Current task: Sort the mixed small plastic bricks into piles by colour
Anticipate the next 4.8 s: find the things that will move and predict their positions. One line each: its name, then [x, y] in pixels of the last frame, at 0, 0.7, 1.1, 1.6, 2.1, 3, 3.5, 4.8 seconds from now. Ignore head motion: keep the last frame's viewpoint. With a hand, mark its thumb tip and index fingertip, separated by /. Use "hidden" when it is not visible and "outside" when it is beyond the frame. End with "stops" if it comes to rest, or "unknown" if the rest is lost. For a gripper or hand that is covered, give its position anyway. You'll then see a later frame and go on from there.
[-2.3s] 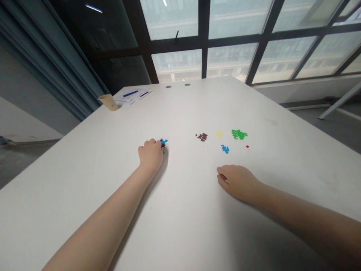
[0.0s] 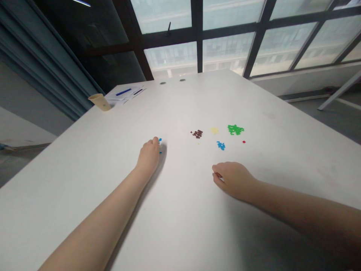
long brown brick: hidden [197, 163] [198, 166] [201, 170] [199, 129] hidden hidden hidden
left hand: [156, 148]/[159, 145] [196, 167]/[194, 165] [197, 169]/[196, 167] [199, 172]/[198, 173] [193, 164]/[194, 169] [156, 151]/[160, 151] [159, 149]/[160, 150] [201, 171]/[203, 172]
right hand: [216, 173]/[221, 179] [216, 173]/[220, 179] [212, 173]/[216, 176] [207, 174]/[205, 173] [203, 127]/[202, 127] [205, 174]/[215, 181] [211, 183]/[221, 190] [210, 177]/[209, 173]

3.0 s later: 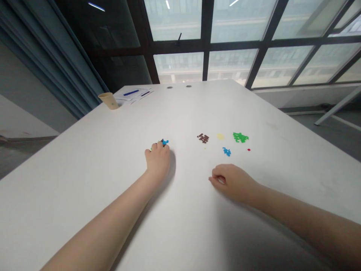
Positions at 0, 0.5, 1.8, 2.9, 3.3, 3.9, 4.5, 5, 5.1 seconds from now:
tiny white brick: hidden hidden [209, 174] [214, 181] [215, 181] [215, 182] [209, 161] [208, 159] [208, 158]
left hand: [165, 152]/[168, 152] [168, 151]/[167, 152] [210, 174]/[211, 176] [215, 182]/[215, 187] [215, 180]/[217, 184] [215, 181]/[216, 187] [199, 160]/[201, 169] stops
right hand: [214, 177]/[223, 186] [218, 188]/[228, 195] [217, 181]/[216, 178] [219, 183]/[216, 184] [219, 181]/[217, 183] [218, 183]/[216, 184] [211, 162]/[209, 163] [210, 159]/[207, 159] [211, 159]/[207, 159]

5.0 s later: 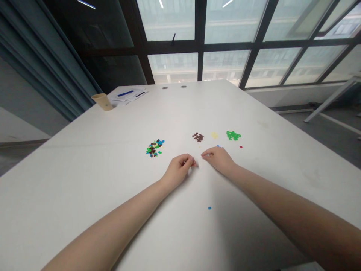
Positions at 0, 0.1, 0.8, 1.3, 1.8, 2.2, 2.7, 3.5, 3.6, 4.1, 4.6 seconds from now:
small blue square brick: [209, 208] [209, 208] [209, 208] [209, 208] [208, 189] [208, 175] [208, 174] [206, 173] [211, 164] [224, 148] hidden
left hand: [193, 158]/[196, 166] [193, 158]/[196, 166] [193, 158]/[195, 166] [193, 158]/[195, 166] [199, 176]/[199, 180] [204, 175]/[206, 174] [207, 175]/[208, 175] [207, 173]/[206, 174] [206, 172]/[204, 172] [200, 168]/[202, 170] [156, 142]/[159, 140]
right hand: [204, 156]/[201, 157] [205, 156]/[202, 157] [208, 161]/[201, 158] [210, 161]/[203, 158] [212, 212]/[211, 212] [209, 174]/[209, 177] [209, 174]/[209, 177] [212, 173]/[209, 174] [216, 162]/[213, 162] [228, 148]/[226, 150] [224, 158]/[223, 160]

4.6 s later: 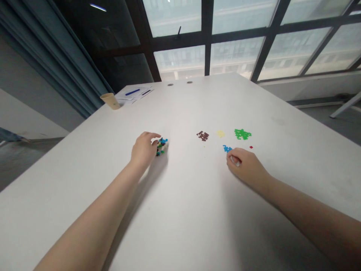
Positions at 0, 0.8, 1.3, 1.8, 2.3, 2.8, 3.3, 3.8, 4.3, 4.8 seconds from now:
small blue brick: hidden hidden [209, 173] hidden hidden hidden [206, 175] [209, 176] [211, 178] [231, 146]
left hand: [158, 142]/[161, 139] [161, 149]/[161, 149] [206, 173]/[210, 173] [202, 218]/[206, 201] [204, 196]/[206, 200] [202, 204]/[204, 203] [209, 175]/[209, 176] [209, 176]/[212, 175] [212, 181]/[210, 180] [211, 178]/[211, 178]
right hand: [230, 160]/[229, 162] [222, 179]/[224, 183] [221, 178]/[221, 183] [221, 178]/[222, 184] [221, 179]/[223, 185] [220, 179]/[224, 184] [220, 179]/[222, 184] [219, 177]/[217, 180] [215, 179]/[213, 180] [234, 146]/[234, 148]

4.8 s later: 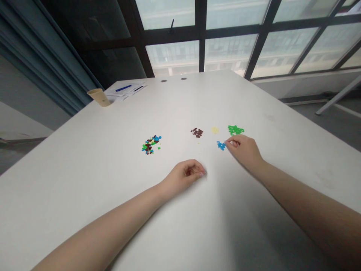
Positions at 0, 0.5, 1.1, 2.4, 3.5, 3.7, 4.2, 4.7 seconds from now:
round green brick: [159, 148] [159, 148] [159, 148] [193, 156] [205, 175] [206, 176] [206, 176] [243, 132]
left hand: [206, 174]/[205, 174] [205, 175]/[206, 176] [205, 175]/[206, 176] [193, 158]/[195, 155] [204, 175]/[209, 177] stops
right hand: [228, 142]/[228, 144] [231, 143]/[230, 146] [229, 145]/[228, 148] [213, 185]/[216, 192] [210, 178]/[204, 172] [211, 178]/[203, 174] [210, 177]/[203, 176] [248, 134]/[245, 132]

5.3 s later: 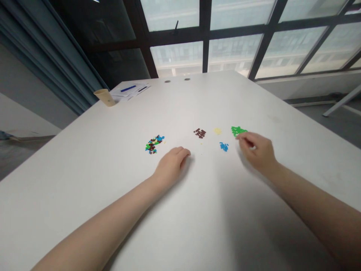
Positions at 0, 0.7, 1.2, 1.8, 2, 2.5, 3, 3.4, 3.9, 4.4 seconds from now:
small pale yellow brick: hidden hidden [204, 170] [205, 173] [206, 174] [208, 179] [210, 174] [225, 141] [221, 133] hidden
left hand: [186, 158]/[190, 158] [168, 145]/[170, 145] [205, 171]/[206, 172] [205, 173]/[205, 176] [206, 173]/[206, 177] [208, 179]/[209, 180] [208, 176]/[208, 179] [210, 186]/[213, 188] [209, 185]/[213, 189] [154, 143]/[158, 144]
right hand: [241, 143]/[235, 143] [220, 185]/[220, 191] [219, 186]/[219, 191] [219, 185]/[216, 190] [216, 180]/[213, 183] [213, 180]/[211, 181] [216, 176]/[213, 177] [227, 142]/[225, 143] [224, 132]/[223, 133] [207, 191]/[212, 199]

